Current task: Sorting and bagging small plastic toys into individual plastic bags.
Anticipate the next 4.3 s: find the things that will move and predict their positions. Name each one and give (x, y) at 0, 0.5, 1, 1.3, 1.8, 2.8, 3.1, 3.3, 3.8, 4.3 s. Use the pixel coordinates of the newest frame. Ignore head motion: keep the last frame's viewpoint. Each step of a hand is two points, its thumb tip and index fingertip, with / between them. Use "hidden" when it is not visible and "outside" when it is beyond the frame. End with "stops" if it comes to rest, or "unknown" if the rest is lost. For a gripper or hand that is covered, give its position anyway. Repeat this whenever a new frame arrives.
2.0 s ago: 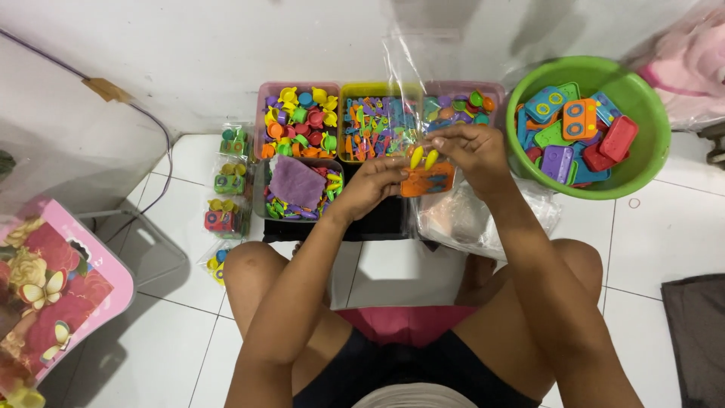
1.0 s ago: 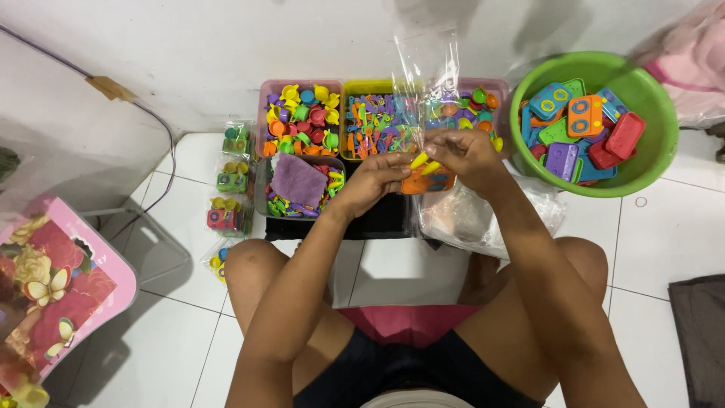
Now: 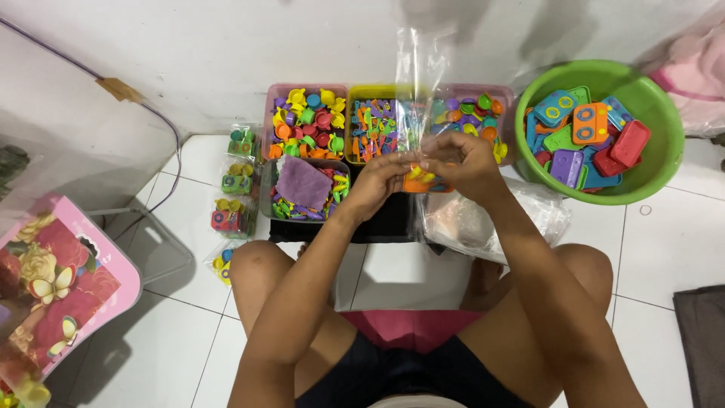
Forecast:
clear plastic bag: (424, 111) (420, 113) (392, 135) (380, 128) (359, 116) (357, 116) (377, 118) (403, 135) (428, 161) (428, 157)
orange toy stove: (426, 181) (422, 173) (399, 185) (371, 158) (354, 159) (360, 160) (373, 161) (398, 174) (415, 194) (418, 195)
green toy utensils: hidden hidden (366, 194) (366, 194) (364, 198) (394, 155) (446, 139) (464, 120) (457, 137) (449, 136)
left hand: (406, 166)/(418, 154) (420, 165)/(422, 150) (383, 137)/(399, 129) (363, 128)/(369, 119) (346, 126)/(357, 115) (343, 121)/(355, 112) (365, 128)/(374, 122) (396, 148)/(406, 144) (422, 174)/(430, 168) (424, 176)/(431, 166)
right hand: (424, 167)/(430, 149) (435, 143)/(431, 130) (417, 159)/(414, 147) (385, 194)/(383, 193) (371, 227)/(370, 218) (418, 153)/(414, 141) (470, 132)/(473, 120) (492, 126)/(501, 101) (482, 133)/(496, 117) (466, 135)/(476, 117)

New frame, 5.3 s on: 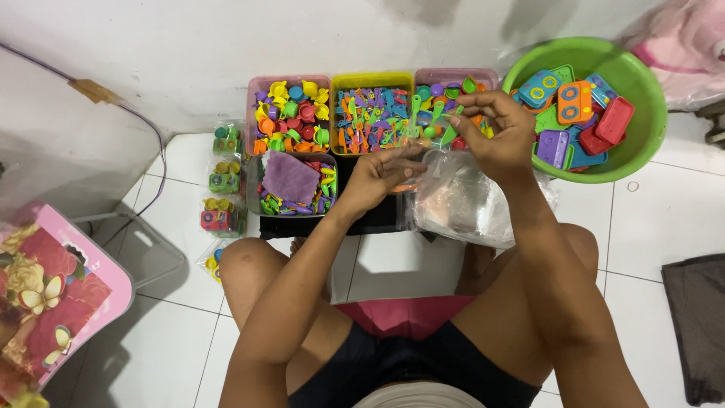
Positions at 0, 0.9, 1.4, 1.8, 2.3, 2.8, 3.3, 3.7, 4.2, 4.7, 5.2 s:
clear plastic bag: (412, 147) (409, 149) (406, 148) (404, 149) (398, 151) (402, 170) (405, 167) (409, 168) (418, 170) (420, 171) (425, 178)
orange toy stove: (403, 187) (404, 186) (403, 185) (401, 185) (395, 183) (395, 205) (394, 201) (391, 203) (396, 208) (396, 207) (395, 213)
green toy utensils: (433, 122) (426, 124) (414, 139) (408, 144) (398, 145) (405, 163) (402, 159) (403, 156) (414, 162) (415, 163) (423, 168)
left hand: (410, 171)/(417, 148) (409, 160)/(417, 148) (410, 164)/(412, 150) (413, 161)/(414, 148) (395, 160)/(401, 147) (397, 180)/(405, 171) (395, 174)/(401, 166) (406, 169)/(413, 156) (411, 178)/(419, 168) (412, 177)/(417, 168) (426, 176)/(429, 164)
right hand: (449, 119)/(458, 101) (443, 122)/(451, 101) (428, 135)/(432, 118) (425, 132)/(427, 127) (410, 161)/(408, 140) (395, 172)/(386, 167) (398, 156)/(407, 163) (403, 161)/(397, 153) (417, 170)/(408, 150) (472, 224)/(461, 190) (484, 255)/(475, 209)

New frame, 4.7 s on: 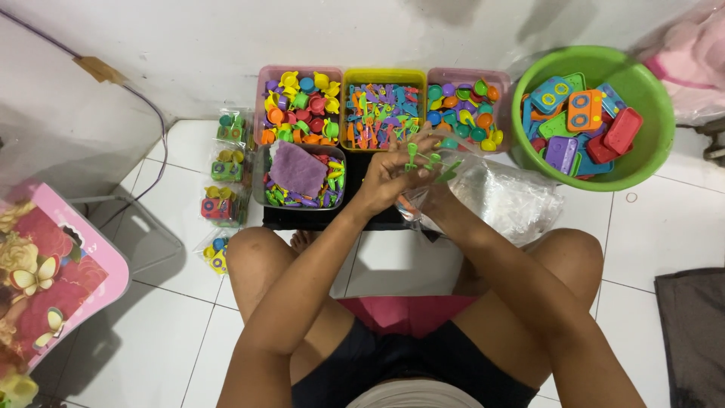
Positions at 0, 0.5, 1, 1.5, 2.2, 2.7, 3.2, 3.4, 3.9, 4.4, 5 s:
clear plastic bag: (433, 170) (438, 178) (444, 184) (443, 183) (442, 183) (443, 184) (444, 184) (445, 185) (411, 150) (432, 163) (411, 137)
orange toy stove: (407, 205) (405, 212) hidden hidden hidden hidden hidden hidden (409, 185) stops
green toy utensils: (431, 162) (439, 168) (444, 178) (442, 178) (439, 180) (438, 181) (438, 181) (440, 182) (410, 136) (425, 159) (417, 152)
left hand: (427, 176)/(432, 167) (441, 176)/(446, 164) (445, 186)/(454, 173) (446, 189)/(453, 180) (437, 194)/(438, 194) (438, 196)/(438, 200) (441, 198)/(450, 189) (449, 191)/(451, 188) (408, 150)/(407, 141) (432, 180)/(437, 163) (421, 155)/(424, 142)
right hand: (480, 226)/(471, 192) (490, 258)/(484, 212) (448, 197)/(446, 140) (434, 191)/(439, 140) (423, 170)/(413, 134) (407, 151)/(417, 146) (425, 180)/(422, 160) (408, 153)/(412, 148) (487, 99)/(424, 108) (443, 128)/(433, 124) (429, 159)/(432, 120)

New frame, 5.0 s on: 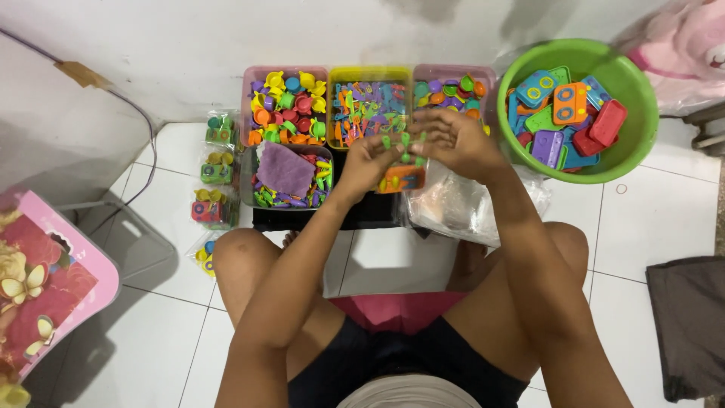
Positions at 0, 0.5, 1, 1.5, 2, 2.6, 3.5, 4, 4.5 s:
clear plastic bag: (397, 130) (359, 100) (351, 108) (342, 122) (339, 118) (371, 90) (418, 83) (414, 84) (410, 92)
orange toy stove: (401, 179) (392, 160) (391, 163) (383, 170) (386, 169) (393, 153) (405, 154) (407, 153) (400, 154)
green toy utensils: (403, 145) (386, 131) (384, 134) (375, 142) (374, 143) (388, 132) (405, 142) (407, 150) (403, 152)
pair of yellow toy food pieces: hidden (382, 169) (381, 171) (374, 176) (379, 177) (381, 160) (389, 153) hidden hidden
left hand: (407, 148)/(410, 136) (372, 124)/(375, 119) (365, 124)/(363, 119) (355, 136)/(353, 131) (368, 125)/(363, 126) (365, 119)/(373, 101) (404, 163)/(397, 130) (393, 140)/(400, 129) (388, 134)/(396, 142)
right hand: (415, 151)/(417, 113) (402, 155)/(405, 138) (401, 156)/(403, 137) (396, 160)/(397, 137) (398, 157)/(393, 135) (404, 146)/(409, 117) (420, 125)/(421, 122) (417, 126)/(418, 124) (415, 124)/(414, 120)

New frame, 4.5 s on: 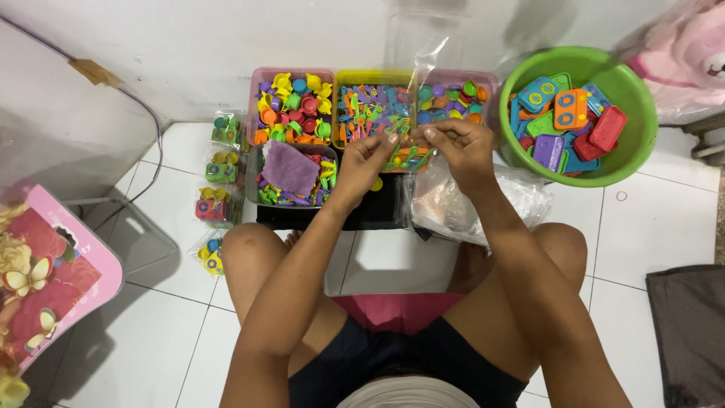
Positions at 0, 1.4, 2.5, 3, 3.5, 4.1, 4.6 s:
clear plastic bag: (417, 96) (295, 103) (337, 94) (375, 124) (401, 152) (406, 157) (398, 148)
orange toy stove: (406, 158) (328, 132) (348, 150) (366, 174) (380, 194) (396, 193) (397, 188)
yellow toy frying pan: (376, 184) (376, 184) (368, 189) (468, 96) (477, 134) (419, 140) (415, 134)
left hand: (394, 138)/(402, 145) (297, 102)/(306, 87) (334, 108)/(344, 97) (371, 137)/(376, 133) (397, 166)/(405, 163) (408, 161)/(415, 161) (410, 168)/(412, 153)
right hand: (421, 128)/(420, 124) (378, 180)/(375, 168) (378, 195)/(372, 192) (469, 108)/(475, 104) (463, 128)/(458, 125) (450, 138)/(458, 68) (407, 133)/(413, 116)

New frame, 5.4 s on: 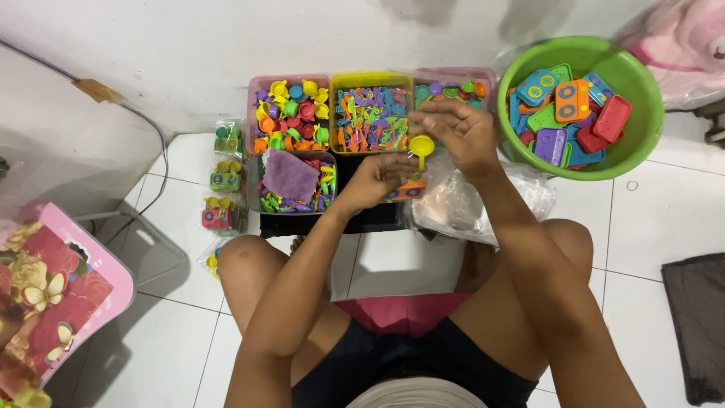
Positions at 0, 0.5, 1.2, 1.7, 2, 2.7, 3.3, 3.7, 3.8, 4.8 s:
clear plastic bag: (417, 147) (418, 132) (410, 116) (405, 110) (400, 106) (397, 106) (347, 107) (350, 120) (352, 119) (381, 122)
orange toy stove: (407, 190) (410, 188) (409, 184) (407, 172) (404, 174) (393, 166) (358, 157) (352, 175) (354, 174) (370, 183)
green toy utensils: hidden (407, 172) (404, 166) (397, 157) (392, 156) hidden hidden hidden hidden hidden
yellow toy frying pan: (421, 147) (426, 136) (425, 138) (424, 147) (417, 149) (405, 155) (365, 156) (356, 169) (357, 168) (381, 177)
left hand: (404, 181)/(418, 161) (412, 186)/(420, 153) (410, 182)/(414, 152) (400, 171)/(405, 144) (406, 169)/(404, 137) (390, 144)/(394, 130) (350, 134)/(356, 124) (353, 139)/(360, 128) (355, 139)/(362, 129) (364, 144)/(375, 135)
right hand: (426, 117)/(423, 102) (428, 110)/(428, 97) (424, 126)/(428, 117) (420, 128)/(422, 110) (417, 129)/(421, 118) (414, 129)/(415, 120) (373, 179)/(372, 173) (380, 180)/(378, 171) (379, 182)/(378, 175) (399, 146)/(405, 144)

